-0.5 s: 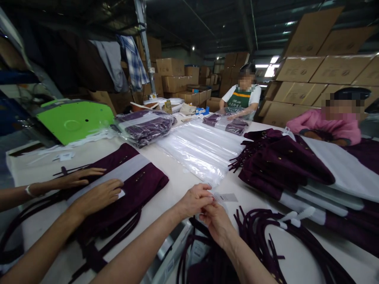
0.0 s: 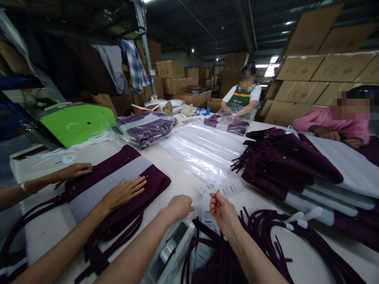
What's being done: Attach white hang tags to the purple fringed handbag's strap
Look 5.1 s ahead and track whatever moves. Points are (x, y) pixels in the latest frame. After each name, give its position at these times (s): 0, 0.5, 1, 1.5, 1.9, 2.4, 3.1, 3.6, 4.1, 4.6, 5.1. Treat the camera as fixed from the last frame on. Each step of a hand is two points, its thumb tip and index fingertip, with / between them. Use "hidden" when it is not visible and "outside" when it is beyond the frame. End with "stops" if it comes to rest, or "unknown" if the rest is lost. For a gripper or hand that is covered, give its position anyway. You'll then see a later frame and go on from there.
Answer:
grey rectangular tag: (231, 189) (263, 182) (275, 197) (336, 231) hidden hidden hidden outside outside outside hidden
left hand: (192, 209)/(190, 209) (187, 206)/(183, 211) (191, 204)/(187, 210) (192, 204)/(189, 203) outside outside outside outside outside outside outside
right hand: (215, 187)/(213, 195) (248, 184)/(247, 190) (248, 193)/(245, 200) (297, 225)/(286, 230) outside outside outside outside outside outside outside

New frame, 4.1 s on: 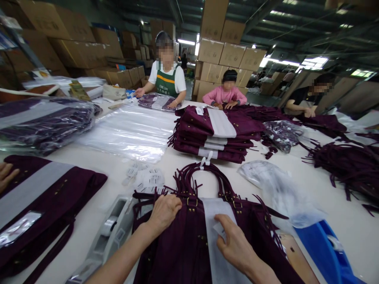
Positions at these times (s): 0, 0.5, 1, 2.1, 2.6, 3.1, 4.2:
grey rectangular tag: (220, 230) (220, 227) hidden hidden (200, 205) stops
left hand: (179, 206)/(179, 209) (179, 204)/(180, 209) (181, 205)/(182, 210) (201, 214)/(203, 218) (196, 213)/(199, 217) (195, 213)/(198, 219) (194, 214)/(196, 219)
right hand: (223, 238)/(212, 219) (219, 222)/(216, 219) (222, 226)/(213, 223) (205, 212)/(204, 212) (207, 208)/(206, 211) (203, 210)/(202, 215) (202, 211)/(201, 216)

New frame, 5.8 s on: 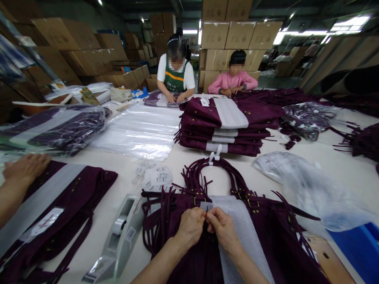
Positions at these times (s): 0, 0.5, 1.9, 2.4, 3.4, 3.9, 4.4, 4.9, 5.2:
grey rectangular tag: (207, 207) (208, 208) hidden hidden (199, 247) stops
white hang tag with string: hidden hidden (304, 253) (333, 268) outside outside hidden hidden hidden
right hand: (207, 213)/(209, 220) (212, 216)/(210, 220) (313, 270)/(303, 247) (327, 275)/(324, 265) outside unknown

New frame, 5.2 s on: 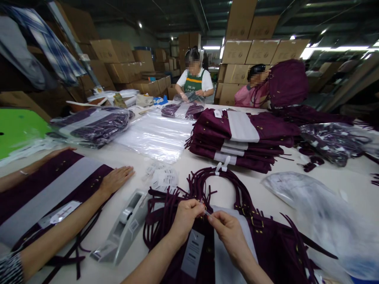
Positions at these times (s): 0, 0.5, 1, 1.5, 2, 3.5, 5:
left hand: (204, 205)/(203, 214) (192, 200)/(196, 203) (195, 204)/(201, 202) (204, 213)/(203, 208) (200, 208)/(201, 208) (184, 203)/(187, 204) (186, 209)/(187, 209)
right hand: (208, 216)/(212, 225) (209, 214)/(214, 223) (210, 217)/(213, 226) (209, 213)/(213, 224) (205, 211)/(207, 221) (201, 214)/(199, 207) (192, 205)/(191, 211)

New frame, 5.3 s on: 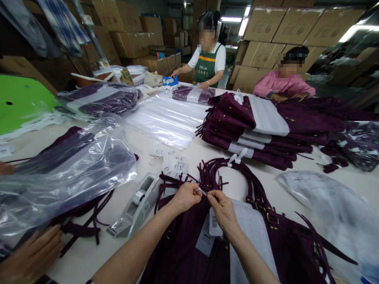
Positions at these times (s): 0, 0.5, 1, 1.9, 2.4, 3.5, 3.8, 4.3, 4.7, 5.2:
white hang tag with string: (216, 225) (215, 226) (213, 225) (213, 219) (214, 215) (212, 218) stops
left hand: (201, 199)/(201, 197) (203, 198)/(204, 197) (202, 197)/(203, 196) (201, 198)/(200, 197) (200, 196)/(197, 194) (199, 197)/(201, 200) (197, 196)/(200, 198) (196, 188)/(200, 189) (208, 188)/(206, 190) (209, 207)/(210, 204)
right hand: (209, 194)/(206, 198) (210, 194)/(207, 198) (210, 195)/(207, 198) (214, 203)/(215, 199) (214, 213)/(218, 208) (215, 217)/(216, 214) (215, 217)/(216, 215) (215, 218)/(216, 214) (215, 219)/(216, 216) (219, 217)/(218, 219)

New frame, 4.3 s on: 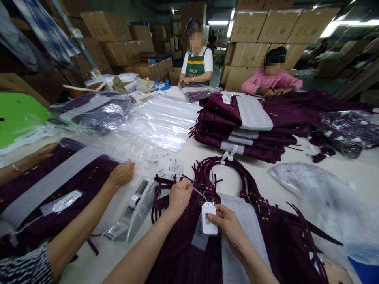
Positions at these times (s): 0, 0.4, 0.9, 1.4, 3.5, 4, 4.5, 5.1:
white hang tag with string: (209, 219) (209, 219) (208, 216) (201, 215) (200, 242) stops
left hand: (190, 188)/(193, 188) (199, 186)/(198, 188) (200, 203)/(201, 201) (205, 246)/(208, 227) unknown
right hand: (207, 214)/(209, 210) (207, 214)/(209, 212) (210, 212)/(210, 214) (205, 214)/(207, 218) unknown

